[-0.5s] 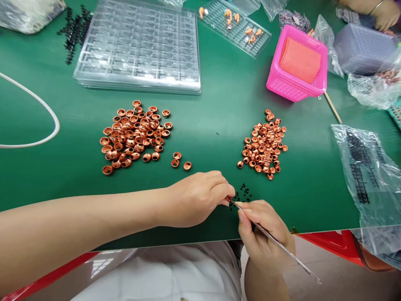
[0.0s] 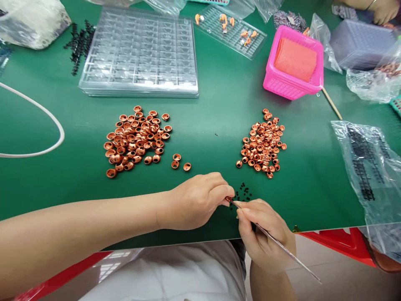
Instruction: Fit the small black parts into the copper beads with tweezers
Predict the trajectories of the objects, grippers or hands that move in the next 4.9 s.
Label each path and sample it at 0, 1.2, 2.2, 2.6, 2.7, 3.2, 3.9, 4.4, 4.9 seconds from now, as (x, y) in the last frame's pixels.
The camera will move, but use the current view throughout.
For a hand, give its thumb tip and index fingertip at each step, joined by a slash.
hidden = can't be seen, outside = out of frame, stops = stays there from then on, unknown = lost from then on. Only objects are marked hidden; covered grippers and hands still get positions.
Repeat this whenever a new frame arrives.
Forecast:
metal tweezers: (274, 240) (288, 234) (286, 232) stops
copper bead: (239, 164) (239, 164) (243, 164) (233, 171) (231, 173) (217, 184) stops
left hand: (228, 198)/(232, 201) (231, 198)/(239, 200) (241, 167)/(238, 166) (224, 175)/(226, 179) (222, 177)/(224, 182) (216, 185)/(222, 184) (218, 190)/(220, 185) (217, 187)/(220, 188) (213, 188)/(219, 188)
right hand: (241, 214)/(242, 213) (253, 213)/(263, 215) (252, 214)/(263, 215) (253, 214)/(264, 215) (252, 214)/(263, 215) (254, 211)/(262, 214) stops

